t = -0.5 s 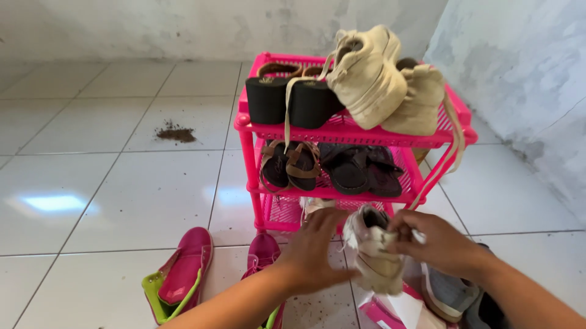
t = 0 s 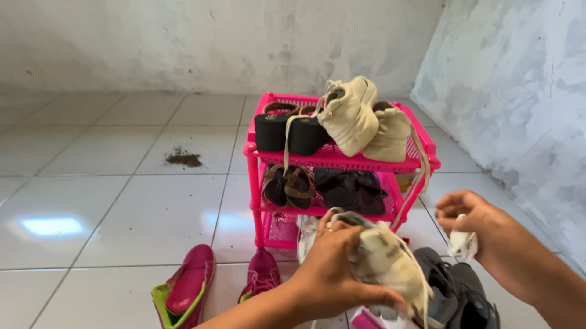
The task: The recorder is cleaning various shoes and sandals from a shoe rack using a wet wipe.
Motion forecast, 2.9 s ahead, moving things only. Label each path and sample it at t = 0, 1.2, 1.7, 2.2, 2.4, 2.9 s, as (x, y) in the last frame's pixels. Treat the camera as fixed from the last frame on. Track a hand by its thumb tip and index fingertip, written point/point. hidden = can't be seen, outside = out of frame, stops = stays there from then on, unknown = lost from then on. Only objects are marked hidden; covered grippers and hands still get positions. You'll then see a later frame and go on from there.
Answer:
white lace-up sneaker with black heel lettering: (371, 258) (340, 248) (340, 247) (336, 244) (332, 244) (334, 226)
crumpled white wet wipe: (462, 242) (381, 219) (403, 237) (409, 239) (358, 250) (389, 224)
left hand: (401, 312)/(392, 249) (360, 288)/(345, 245) (359, 316)/(353, 266) (349, 293)/(338, 246) (354, 291)/(344, 246) (334, 301)/(341, 282)
right hand: (436, 227)/(437, 215) (396, 225)/(375, 210) (407, 240)/(395, 234) (420, 239)/(406, 229) (389, 246)/(378, 232) (403, 231)/(397, 218)

